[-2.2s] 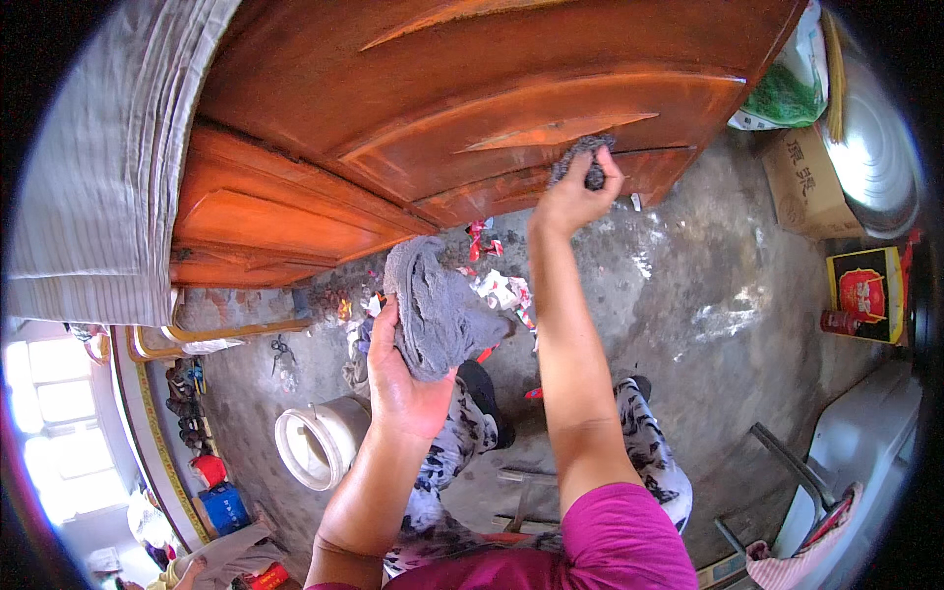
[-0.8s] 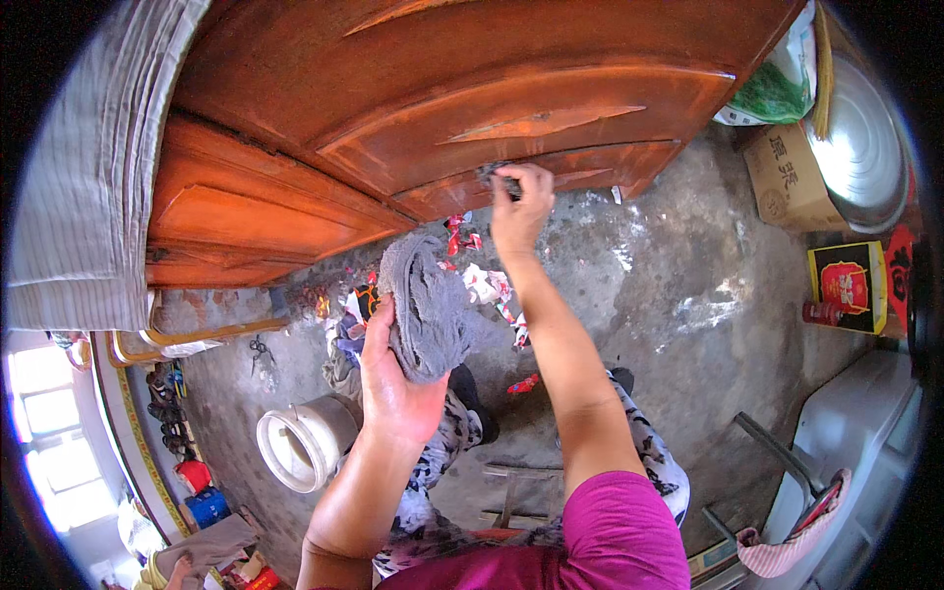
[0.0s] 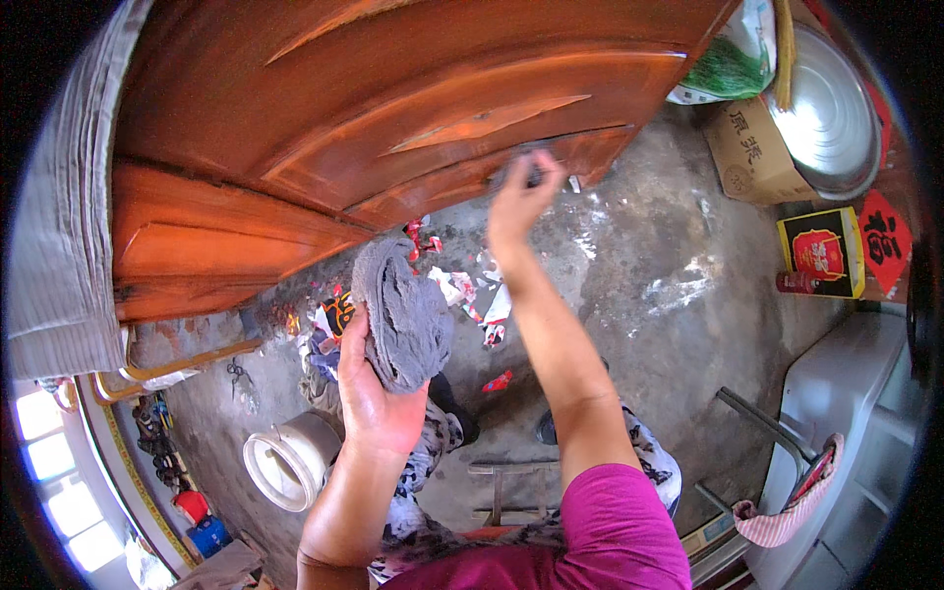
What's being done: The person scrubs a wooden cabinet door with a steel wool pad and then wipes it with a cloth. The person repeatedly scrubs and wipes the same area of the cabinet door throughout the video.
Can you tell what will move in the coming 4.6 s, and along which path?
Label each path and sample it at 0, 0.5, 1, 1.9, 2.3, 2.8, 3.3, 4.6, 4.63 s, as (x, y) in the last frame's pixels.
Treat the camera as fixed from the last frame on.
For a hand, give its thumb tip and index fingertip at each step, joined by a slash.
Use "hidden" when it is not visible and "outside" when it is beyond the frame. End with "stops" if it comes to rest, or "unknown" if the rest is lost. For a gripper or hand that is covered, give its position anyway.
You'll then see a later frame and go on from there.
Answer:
steel wool pad: (524, 165) (511, 166) (553, 151) (642, 139) (635, 142) (538, 160) (548, 157) (480, 177) (481, 176)
gray cloth: (403, 314) (403, 319) (406, 323) (424, 325) (428, 323) (433, 323) (430, 330) stops
left hand: (357, 308)/(389, 283) (355, 310)/(388, 282) (360, 315)/(389, 290) (373, 315)/(406, 289) (379, 312)/(415, 287) (385, 313)/(419, 287) (385, 321)/(418, 294) (389, 321)/(426, 295) (382, 324)/(418, 298)
right hand: (526, 157)/(535, 155) (521, 155)/(536, 151) (561, 143)/(577, 142) (634, 136)/(646, 132) (630, 140)/(633, 135) (538, 163)/(543, 158) (547, 155)/(550, 145) (479, 163)/(497, 164) (481, 162)/(501, 162)

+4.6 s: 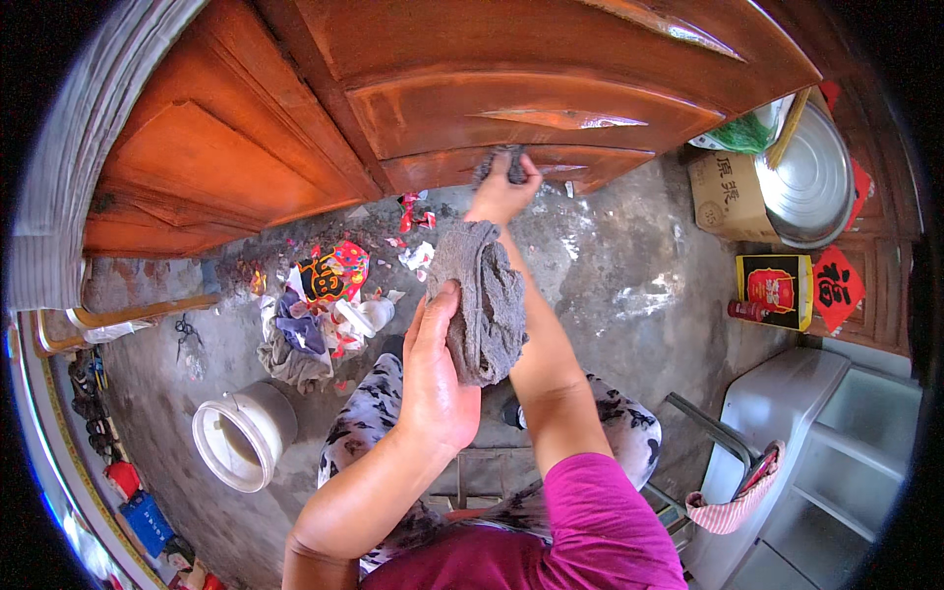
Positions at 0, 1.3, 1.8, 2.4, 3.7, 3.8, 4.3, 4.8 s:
steel wool pad: (503, 165) (449, 168) (448, 167) (397, 175) (394, 175) (389, 175) (500, 161) (547, 161)
gray cloth: (481, 301) (446, 297) (448, 296) (434, 293) stops
left hand: (442, 288)/(473, 267) (403, 286)/(435, 260) (406, 284)/(438, 261) (386, 286)/(420, 263) (390, 285)/(426, 263) (390, 289)/(424, 266) (395, 287)/(426, 264) (400, 285)/(431, 263)
right hand: (507, 152)/(524, 157) (460, 156)/(478, 160) (447, 157)/(466, 156) (394, 169)/(410, 167) (397, 166)/(415, 166) (393, 166)/(412, 164) (486, 153)/(504, 153) (541, 148)/(555, 151)

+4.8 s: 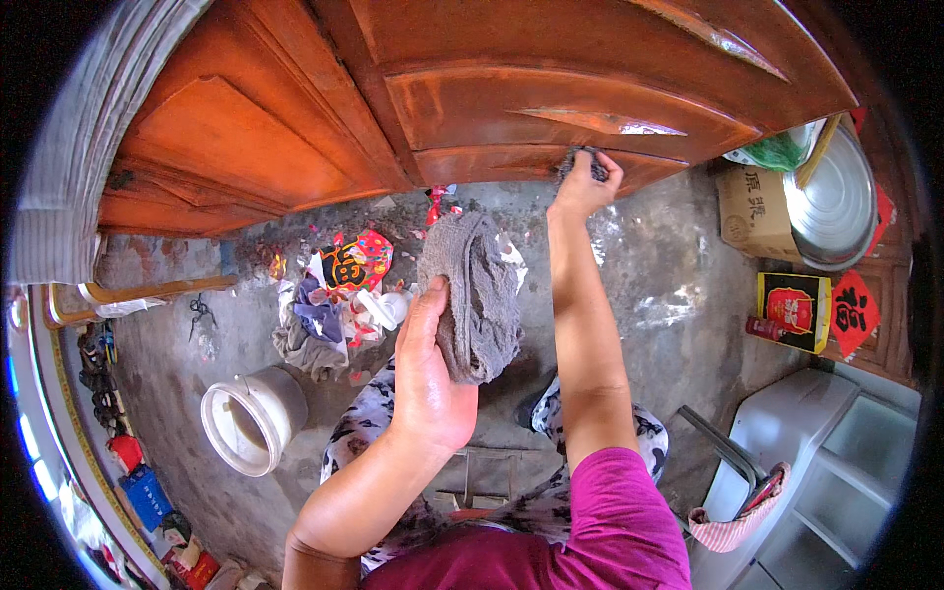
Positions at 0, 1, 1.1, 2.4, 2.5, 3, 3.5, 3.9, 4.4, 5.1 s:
steel wool pad: (583, 165) (496, 172) (506, 174) (601, 178) (610, 178) (594, 183) (558, 174) (558, 175) (624, 183) (579, 177)
gray cloth: (472, 295) (500, 302) (504, 302) (513, 300) (511, 298) (523, 297) (516, 297) (505, 294) stops
left hand: (431, 284)/(463, 263) (458, 284)/(493, 264) (460, 283)/(495, 264) (482, 281)/(513, 264) (478, 278)/(508, 261) (492, 277)/(516, 263) (485, 279)/(508, 261) (466, 276)/(495, 257) stops
right hand: (577, 151)/(591, 156) (493, 167)/(505, 161) (507, 174)/(519, 164) (597, 169)/(608, 173) (601, 169)/(611, 172) (584, 182)/(589, 174) (566, 176)/(567, 167) (564, 175)/(560, 165) (619, 177)/(627, 173) (576, 172)/(587, 171)

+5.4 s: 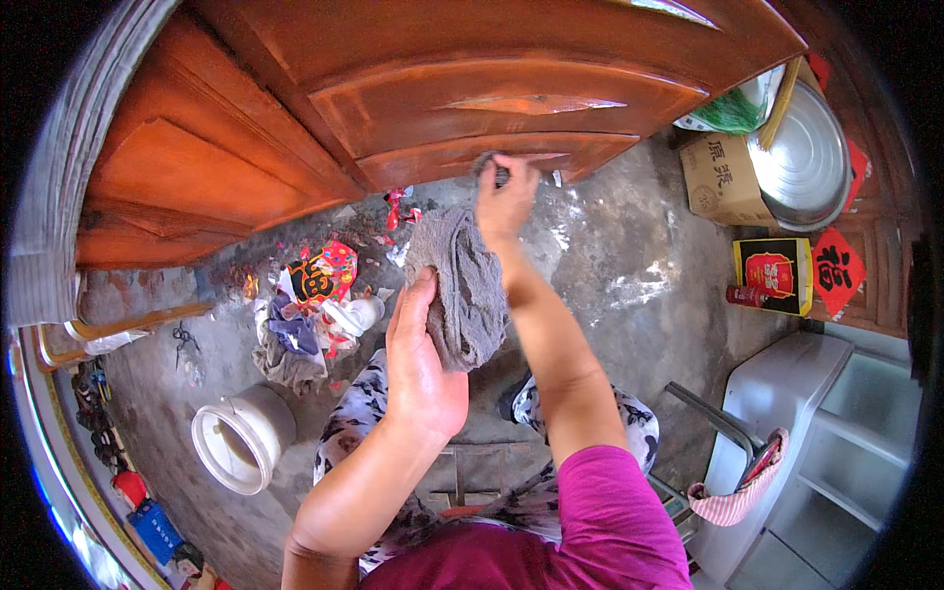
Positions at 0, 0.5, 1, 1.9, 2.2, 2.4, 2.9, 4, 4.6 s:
steel wool pad: (491, 170) (481, 179) (481, 169) (518, 178) (458, 187) (513, 172) (488, 172) (572, 256) (555, 252)
gray cloth: (459, 288) (462, 285) (473, 289) (500, 292) (487, 293) (491, 293) (487, 290) (265, 45) (590, 18)
left hand: (421, 269)/(452, 249) (422, 271)/(452, 253) (442, 272)/(459, 258) (475, 277)/(485, 264) (454, 278)/(472, 264) (460, 281)/(472, 263) (456, 280)/(468, 263) (301, 42)/(223, 51) (636, 52)/(649, 23)
right hand: (496, 165)/(507, 158) (478, 172)/(489, 170) (480, 172)/(482, 163) (523, 166)/(533, 177) (456, 175)/(477, 179) (504, 157)/(517, 173) (483, 159)/(497, 173) (587, 231)/(587, 229) (571, 224)/(562, 223)

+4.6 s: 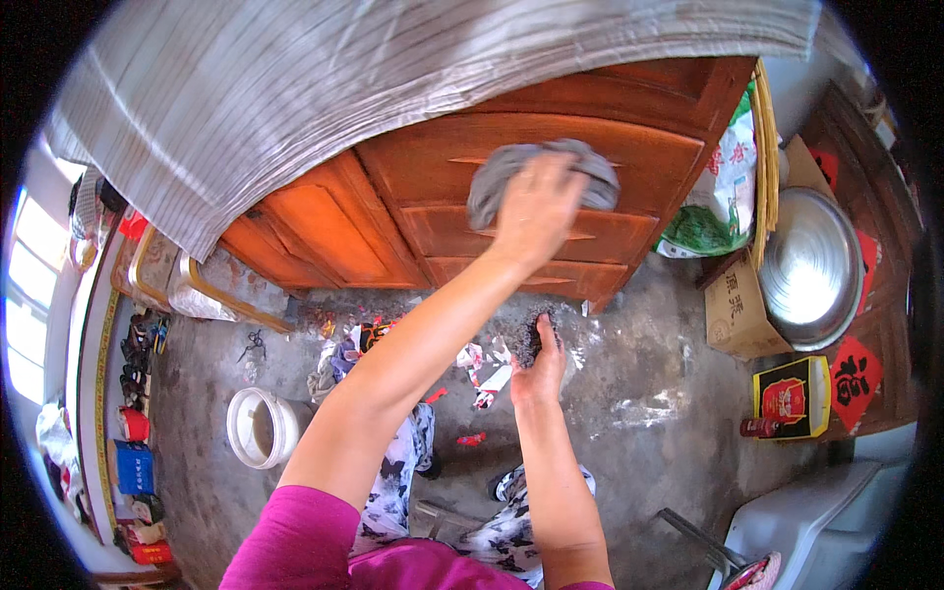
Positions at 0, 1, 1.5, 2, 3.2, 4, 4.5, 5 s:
steel wool pad: (534, 338) (533, 346) (527, 345) (547, 342) (563, 352) (566, 351) (604, 315) (668, 149)
gray cloth: (541, 177) (383, 168) (525, 166) (672, 183) (604, 151) (679, 151) (483, 164) (501, 168)
left hand: (571, 194)/(579, 173) (360, 176)/(392, 134) (522, 170)/(548, 140) (624, 169)/(669, 158) (593, 144)/(632, 129) (702, 168)/(722, 156) (474, 169)/(516, 158) (494, 175)/(522, 170)
right hand: (542, 316)/(546, 321) (547, 323)/(543, 325) (546, 319)/(543, 323) (556, 320)/(553, 325) (583, 330)/(579, 334) (585, 329)/(582, 331) (609, 300)/(616, 299) (668, 143)/(684, 145)

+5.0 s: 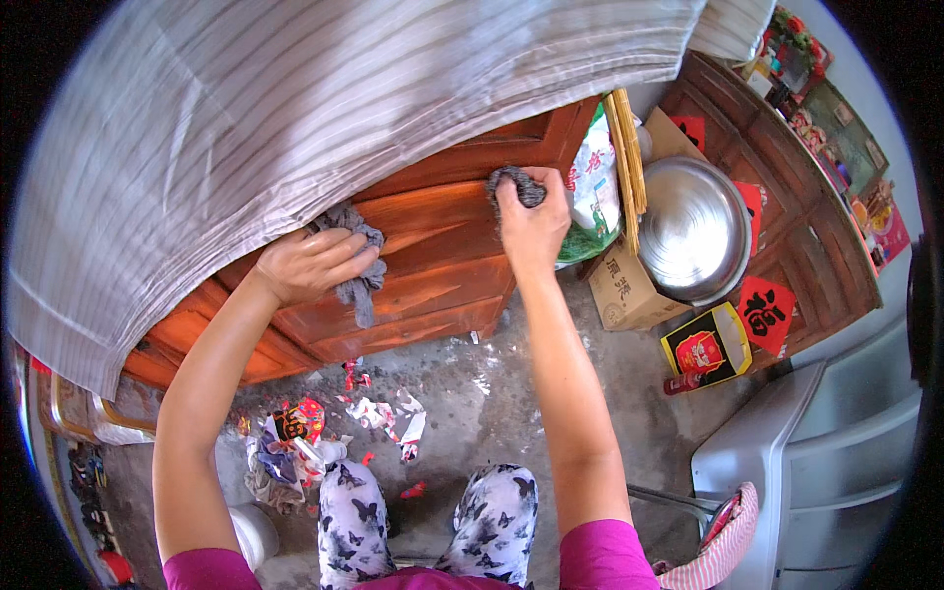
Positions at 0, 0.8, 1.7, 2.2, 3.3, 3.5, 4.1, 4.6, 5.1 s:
steel wool pad: (515, 187) (519, 188) (567, 183) (517, 190) (453, 387) (470, 384) (479, 382) (474, 386) (487, 387)
gray cloth: (351, 254) (357, 258) (354, 255) (356, 255) (400, 223) (439, 209) (521, 200) (530, 148) (438, 169)
left hand: (347, 262)/(371, 252) (349, 265)/(377, 254) (348, 264)/(374, 253) (346, 263)/(377, 254) (398, 235)/(441, 206) (446, 215)/(484, 187) (520, 230)/(536, 217) (502, 161)/(529, 140) (397, 173)/(428, 142)
right hand: (513, 182)/(531, 178) (520, 179)/(537, 181) (558, 169)/(574, 172) (515, 174)/(534, 176) (456, 367)/(458, 367) (478, 363)/(479, 362) (495, 360)/(494, 361) (487, 363)/(487, 364) (497, 366)/(496, 365)

